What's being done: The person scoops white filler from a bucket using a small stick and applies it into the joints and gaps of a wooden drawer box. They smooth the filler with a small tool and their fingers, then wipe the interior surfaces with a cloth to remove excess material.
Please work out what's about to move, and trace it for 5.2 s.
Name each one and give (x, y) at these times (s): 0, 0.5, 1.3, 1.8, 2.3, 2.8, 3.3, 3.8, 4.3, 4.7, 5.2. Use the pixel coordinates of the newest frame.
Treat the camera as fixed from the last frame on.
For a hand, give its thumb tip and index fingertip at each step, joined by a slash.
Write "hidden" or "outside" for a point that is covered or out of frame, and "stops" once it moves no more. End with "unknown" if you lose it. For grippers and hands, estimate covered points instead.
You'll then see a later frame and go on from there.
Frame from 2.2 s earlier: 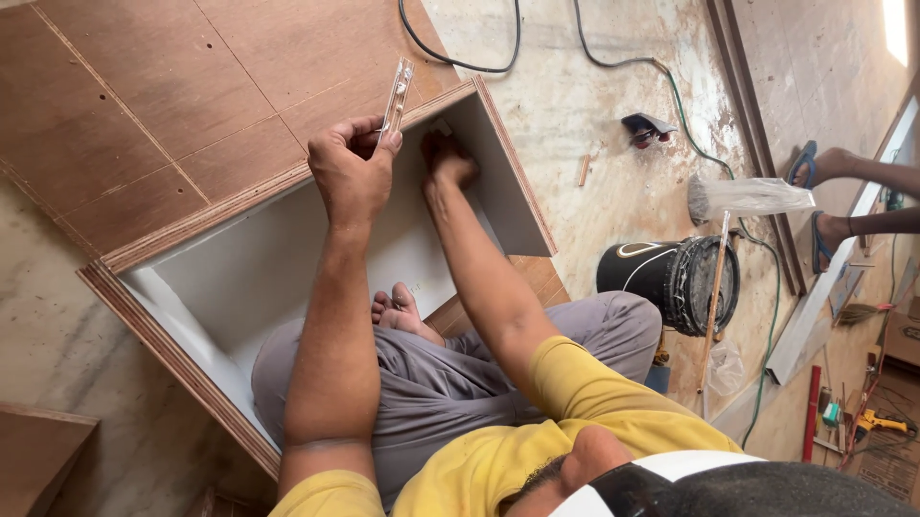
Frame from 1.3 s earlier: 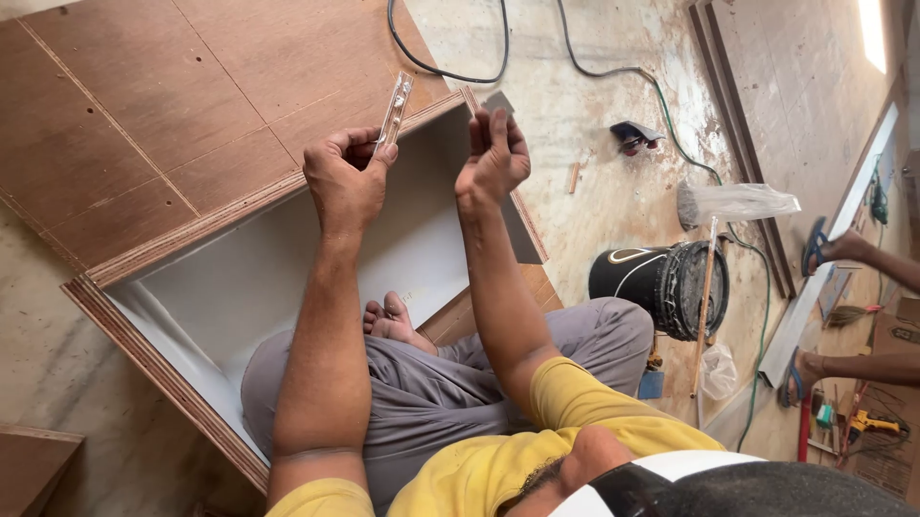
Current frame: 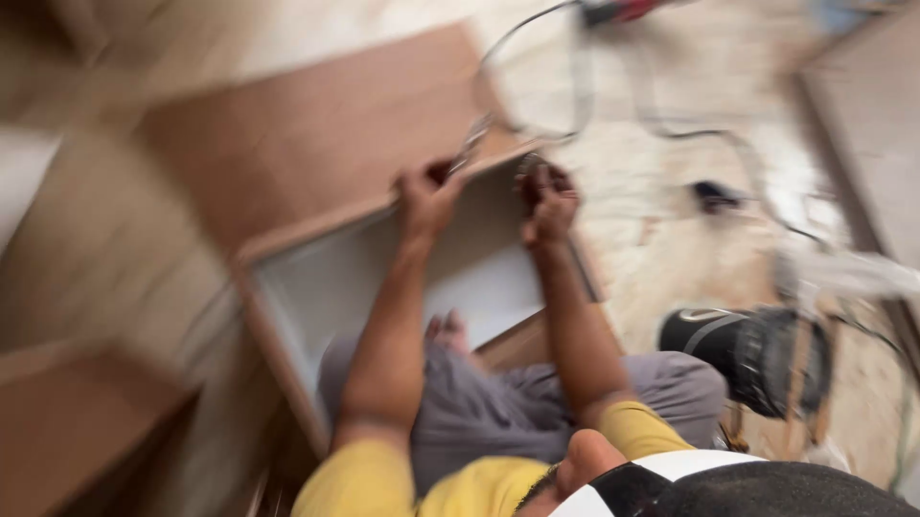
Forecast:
thin wooden strip with white filler: (470, 145) (546, 183) (570, 182) (574, 157) (557, 144) (552, 131) (517, 126) (486, 129) (515, 150) (511, 146) (513, 136)
small flat scraper blade: (529, 165) (470, 188) (399, 198) (371, 201) (415, 183) (323, 223) (295, 257) (519, 206) (532, 168) (516, 161) (503, 198)
left hand: (465, 173)/(458, 162) (530, 200)/(529, 185) (548, 201)/(548, 188) (552, 178)/(551, 166) (536, 164)/(534, 151) (530, 158)/(528, 146) (506, 153)/(501, 136) (489, 157)/(476, 138) (506, 182)/(495, 165) (501, 177)/(496, 163) (497, 174)/(492, 159)
right hand: (546, 170)/(543, 166) (531, 190)/(524, 184) (400, 195)/(406, 201) (372, 200)/(379, 206) (413, 181)/(417, 186) (324, 221)/(332, 226) (306, 249)/(315, 254) (523, 212)/(528, 209) (541, 176)/(547, 165) (517, 172)/(513, 160) (516, 198)/(506, 193)

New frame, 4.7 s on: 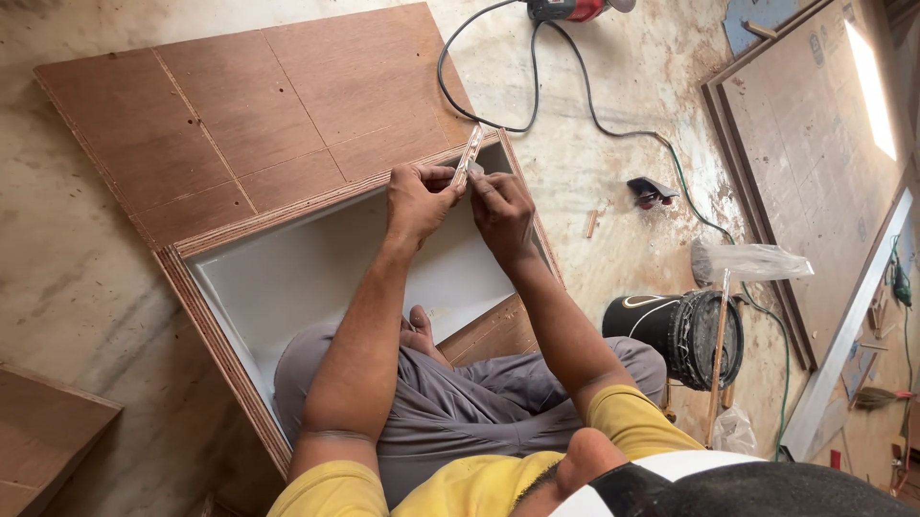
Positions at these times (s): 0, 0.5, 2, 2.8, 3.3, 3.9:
thin wooden strip with white filler: (469, 155) (470, 145) (494, 164) (475, 134) (472, 130) (478, 124)
small flat scraper blade: (476, 171) (463, 208) hidden hidden (386, 237) (480, 156)
left hand: (461, 187)/(454, 173) (457, 184)/(450, 169) (484, 185)/(482, 179) (464, 171)/(461, 154) (475, 138)/(471, 137) (475, 160)/(468, 147)
right hand: (477, 182)/(473, 170) (476, 207)/(466, 203) (385, 208)/(383, 199) (216, 278)/(230, 282) (393, 230)/(397, 230) (492, 166)/(491, 158)

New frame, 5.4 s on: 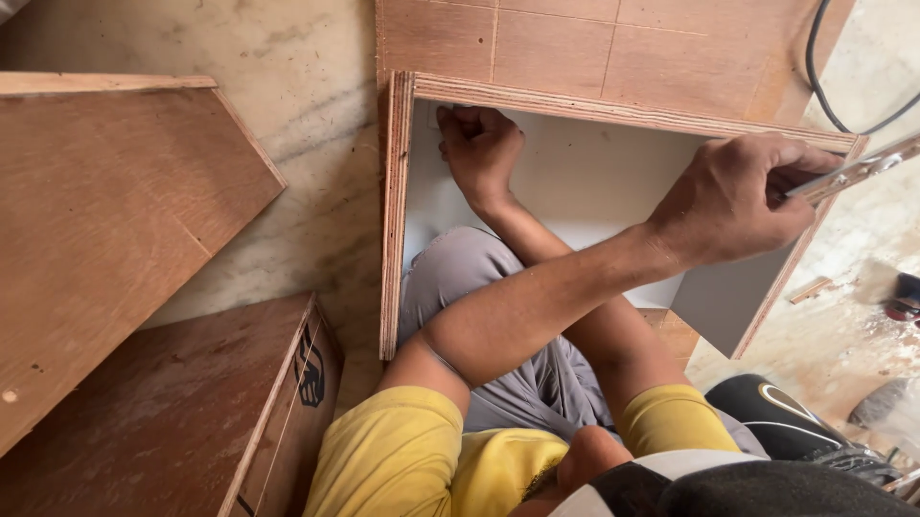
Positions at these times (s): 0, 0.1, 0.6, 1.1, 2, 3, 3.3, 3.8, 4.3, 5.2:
thin wooden strip with white filler: (865, 168) (866, 170) (859, 175) (896, 143) (833, 192) (863, 201) (868, 187) (849, 192) (855, 199) (878, 226)
small flat scraper blade: (436, 118) (435, 118) (434, 120) (432, 122) (799, 237) (553, 142) (501, 122) (473, 119) (446, 116) (498, 125)
left hand: (809, 194)/(834, 159) (814, 194)/(840, 156) (804, 195)/(837, 157) (787, 194)/(819, 156) (776, 222)/(775, 200) (777, 216)/(800, 202) (779, 209)/(802, 192) (778, 205)/(800, 189) (782, 212)/(805, 196) (781, 233)/(804, 222)
right hand: (443, 109)/(447, 121) (434, 106)/(438, 117) (420, 109)/(424, 123) (447, 123)/(446, 128) (795, 252)/(809, 249) (650, 171)/(649, 155) (497, 137)/(496, 135) (451, 123)/(450, 121) (445, 115)/(457, 134) (504, 136)/(514, 141)

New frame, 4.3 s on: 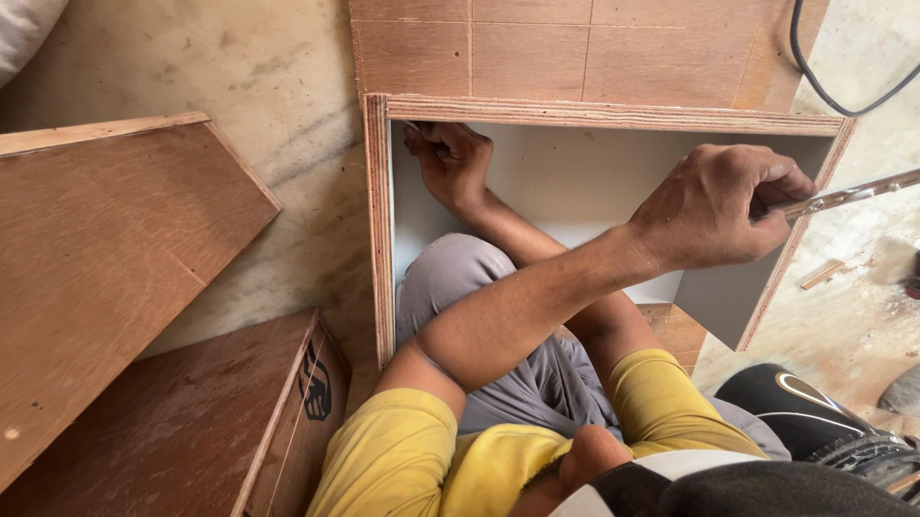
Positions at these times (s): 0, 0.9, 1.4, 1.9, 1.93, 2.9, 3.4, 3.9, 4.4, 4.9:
thin wooden strip with white filler: (862, 191) (890, 220) (907, 174) (826, 194) (830, 191) (667, 151) (298, 149) (373, 12) (494, 27) outside
small flat scraper blade: (414, 128) (455, 140) (777, 256) (768, 265) (767, 267) (688, 352) (685, 331) (676, 315) (668, 294) (653, 324)
plywood drawer box with white interior: (578, 223) (578, 223) (578, 223) (578, 223) (578, 223) (578, 223) (602, 217) (648, 199) (663, 211) (685, 243)
left hand: (778, 208)/(804, 189) (779, 232)/(806, 218) (805, 226)/(807, 205) (760, 230)/(758, 210) (758, 228)/(757, 208) (608, 228)/(607, 215) (342, 178)/(345, 175) (410, 72)/(405, 64) (509, 90)/(506, 77) (534, 75)/(517, 64)
right hand: (414, 126)/(428, 145) (463, 151)/(474, 155) (756, 260)/(767, 274) (773, 269)/(767, 293) (773, 271)/(766, 294) (679, 344)/(681, 341) (674, 333)/(683, 332) (674, 317)/(680, 314) (666, 293)/(671, 293) (657, 324)/(659, 328)

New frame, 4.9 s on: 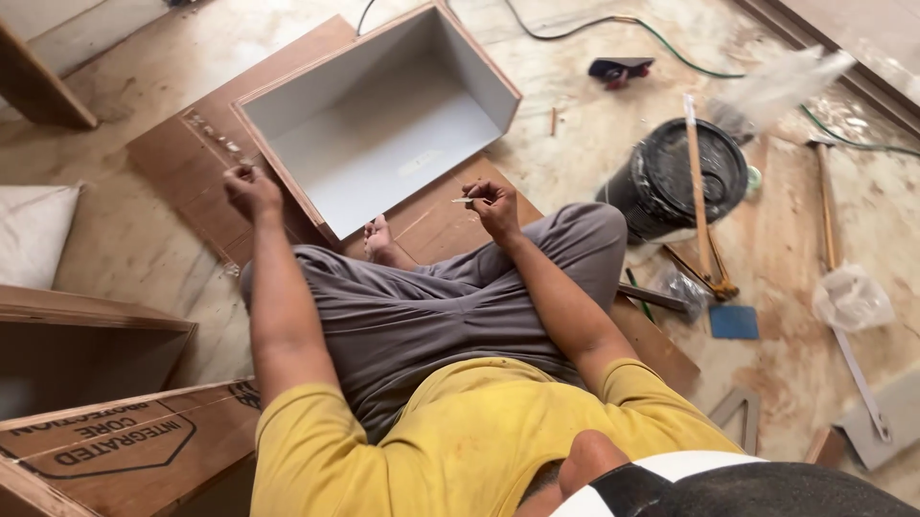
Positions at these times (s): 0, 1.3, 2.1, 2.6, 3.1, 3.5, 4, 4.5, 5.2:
thin wooden strip with white filler: (213, 138) (195, 208) (209, 177) (218, 157) hidden hidden hidden (323, 99) (344, 109)
small flat scraper blade: (466, 200) (443, 292) hidden hidden hidden (329, 213) (358, 274) (369, 134) (353, 115)
left hand: (257, 167)/(247, 171) (236, 215)/(234, 219) (213, 164)/(215, 166) (218, 160)/(219, 162) (225, 161)/(226, 163) (231, 170)/(221, 174) (217, 165)/(203, 180) (324, 132)/(325, 128) (342, 134)/(348, 134)
right hand: (472, 199)/(470, 198) (442, 279)/(436, 278) (305, 167)/(299, 163) unknown

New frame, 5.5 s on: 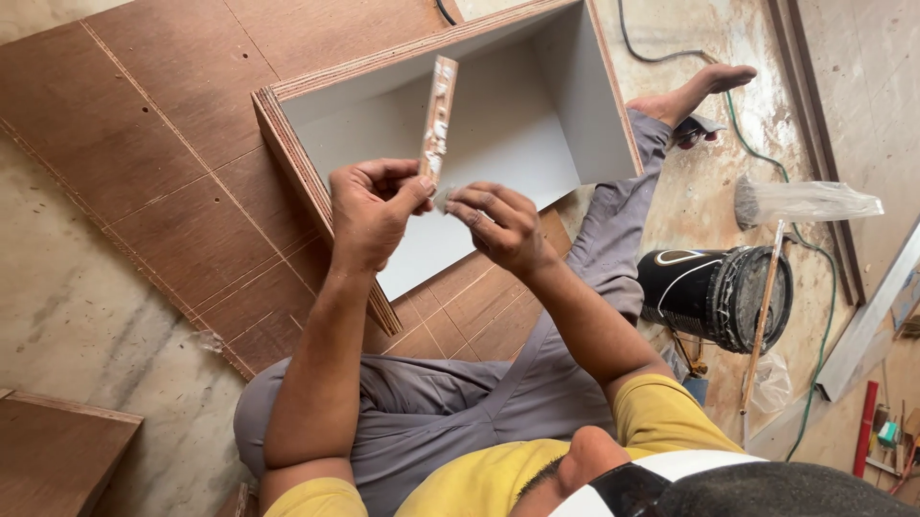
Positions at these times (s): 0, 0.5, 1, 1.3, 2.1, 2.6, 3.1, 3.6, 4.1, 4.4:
thin wooden strip with white filler: (437, 121) (308, 95) (299, 87) (303, 86) (282, 78) (268, 65) (317, 70) (305, 78) (317, 76) (320, 80)
small flat scraper blade: (444, 201) (408, 262) (390, 280) (358, 214) (323, 125) (387, 99) (358, 117) (428, 121) (363, 117) (326, 115)
left hand: (426, 176)/(423, 164) (314, 131)/(273, 99) (313, 129)/(276, 105) (322, 135)/(286, 116) (312, 144)/(281, 128) (311, 143)/(272, 127) (330, 129)/(277, 103) (313, 132)/(237, 109) (323, 125)/(252, 97) (328, 123)/(257, 99)
right hand: (459, 199)/(454, 196) (416, 260)/(418, 252) (400, 279)/(400, 274) (366, 214)/(369, 219) (334, 126)/(334, 122) (395, 100)/(389, 99) (368, 126)/(374, 123) (423, 101)/(420, 105) (415, 100)/(417, 108) (339, 117)/(342, 121)

